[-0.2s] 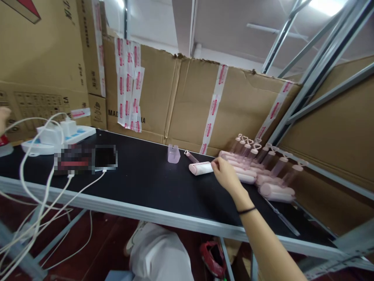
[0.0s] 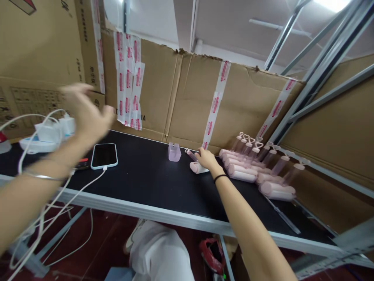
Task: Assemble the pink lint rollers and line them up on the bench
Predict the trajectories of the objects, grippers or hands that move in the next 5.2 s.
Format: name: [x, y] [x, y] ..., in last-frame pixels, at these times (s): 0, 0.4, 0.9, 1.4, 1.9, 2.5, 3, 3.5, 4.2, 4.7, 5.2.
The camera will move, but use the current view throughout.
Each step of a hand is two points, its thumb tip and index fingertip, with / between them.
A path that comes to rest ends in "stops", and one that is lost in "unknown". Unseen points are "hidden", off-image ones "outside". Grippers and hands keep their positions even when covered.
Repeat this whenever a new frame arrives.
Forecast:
pink lint roller frame with handle: [195, 158] [199, 160] [206, 155] [202, 148] [195, 152] [194, 147] [190, 158] [179, 135] [209, 136] [208, 159] hidden
white lint roll: [199, 168] [202, 168] [208, 163] [206, 152] [197, 156] [196, 153] [216, 155] [197, 166] [197, 168] [193, 151] [206, 159]
right hand: [198, 154]/[198, 153] [209, 160]/[207, 158] [211, 153]/[212, 153] [201, 154]/[205, 148] [190, 161]/[194, 147] [191, 158]/[194, 145] [217, 145]/[221, 146] [197, 157]/[198, 158] [211, 153]/[213, 155] [209, 163]/[213, 164] [211, 149]/[210, 153]

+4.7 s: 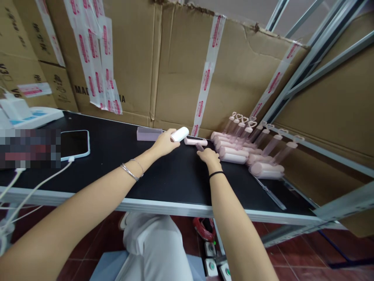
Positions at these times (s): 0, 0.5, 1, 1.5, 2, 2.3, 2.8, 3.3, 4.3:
white lint roll: [179, 135] [194, 143] [196, 144] [190, 144] [189, 139] [186, 141] [186, 140] [186, 140] [182, 139]
left hand: [177, 144]/[178, 133] [189, 149]/[191, 139] [183, 147]/[191, 139] [179, 152]/[191, 133] [186, 143]/[186, 129] [183, 146]/[186, 134] [178, 144]/[183, 132] [181, 146]/[185, 134] [178, 125]/[176, 116]
right hand: [198, 148]/[202, 148] [200, 132]/[199, 137] [202, 131]/[207, 133] [188, 133]/[192, 132] [191, 144]/[187, 133] [193, 144]/[183, 134] [192, 144]/[181, 135] [194, 143]/[182, 135] [262, 181]/[269, 183]

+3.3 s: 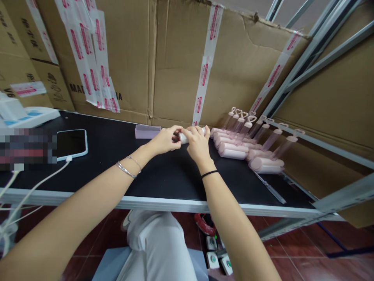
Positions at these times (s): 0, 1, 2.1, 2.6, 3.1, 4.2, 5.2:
pink lint roller frame with handle: hidden [195, 139] [195, 139] [195, 139] [195, 139] [195, 139] [190, 128]
white lint roll: [185, 137] [181, 136] [175, 140] [182, 162] [172, 143] [174, 127] [159, 135]
thin screwdriver: [273, 190] hidden [183, 142] [185, 142] [187, 142] [213, 143] [208, 139]
left hand: [180, 143]/[184, 131] [176, 122]/[174, 113] [179, 144]/[180, 134] [187, 150]/[175, 137] [178, 146]/[178, 130] [177, 133]/[176, 115] [180, 145]/[176, 138]
right hand: [192, 140]/[180, 132] [262, 176]/[269, 178] [186, 146]/[182, 142] [189, 148]/[187, 150] [190, 145]/[185, 142] [209, 149]/[212, 148] [207, 141]/[203, 144]

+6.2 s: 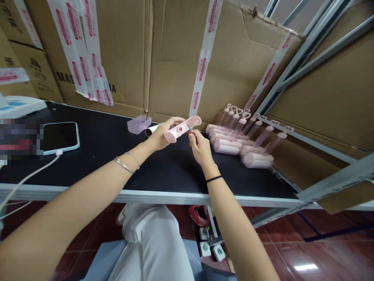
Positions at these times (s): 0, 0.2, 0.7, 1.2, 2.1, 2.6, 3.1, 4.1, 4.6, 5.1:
pink lint roller frame with handle: [182, 129] [188, 135] [196, 138] [192, 139] [175, 132] [176, 133] [180, 132] [178, 129] [179, 130] [180, 132]
thin screwdriver: [191, 130] [197, 136] [204, 133] [199, 135] [181, 141] [181, 142] [182, 141] [178, 140] [179, 141] [183, 146]
left hand: [183, 134]/[185, 122] [187, 140]/[190, 129] [175, 143]/[173, 139] [196, 153]/[189, 156] [183, 145]/[177, 144] [184, 148]/[177, 148] [177, 149]/[176, 149] [177, 145]/[176, 145] unknown
right hand: [190, 134]/[187, 137] [189, 132]/[190, 138] [203, 133]/[199, 134] [195, 134]/[194, 137] [185, 145]/[183, 149] [185, 145]/[185, 150] [186, 145]/[185, 150] [182, 148]/[179, 150] [182, 146]/[179, 149] [185, 150]/[182, 155]

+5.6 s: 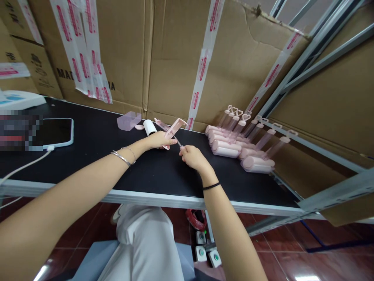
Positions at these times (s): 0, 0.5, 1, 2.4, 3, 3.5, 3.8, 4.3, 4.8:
pink lint roller frame with handle: [174, 130] [172, 129] [173, 130] [173, 131] [173, 128] [177, 129] [177, 132] [176, 135] [170, 137]
thin screwdriver: [179, 144] [178, 142] [178, 143] [175, 142] [175, 141] [189, 134] [192, 135] [189, 138] [188, 134]
left hand: [178, 142]/[168, 148] [175, 142]/[168, 146] [175, 142]/[168, 146] [170, 145]/[168, 144] [172, 142]/[167, 145] [177, 147]/[178, 143] [178, 147]/[180, 148] [169, 134]/[172, 129] [174, 137]/[176, 131]
right hand: [182, 148]/[179, 156] [182, 146]/[180, 152] [182, 146]/[180, 152] [179, 148]/[177, 153] [178, 146]/[177, 151] [175, 142]/[184, 146] [176, 144]/[185, 144] [174, 150]/[185, 146] [192, 142]/[189, 153]

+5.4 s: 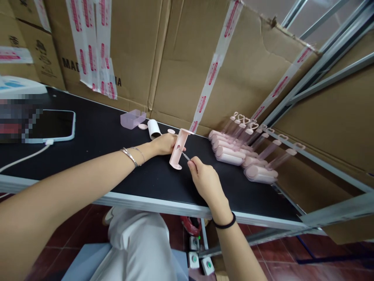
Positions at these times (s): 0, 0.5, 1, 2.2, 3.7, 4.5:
pink lint roller frame with handle: [179, 148] [179, 148] [178, 146] hidden [157, 124] [162, 129]
thin screwdriver: [186, 157] [188, 157] [186, 156] [187, 153] [242, 134] hidden
pink lint roller with cover: [230, 156] [230, 156] [230, 156] [230, 156] [228, 145] [191, 127]
right hand: [190, 164]/[190, 168] [192, 164]/[192, 167] [192, 163]/[193, 167] [190, 158]/[189, 159] [238, 137]/[233, 131] [213, 123]/[212, 120]

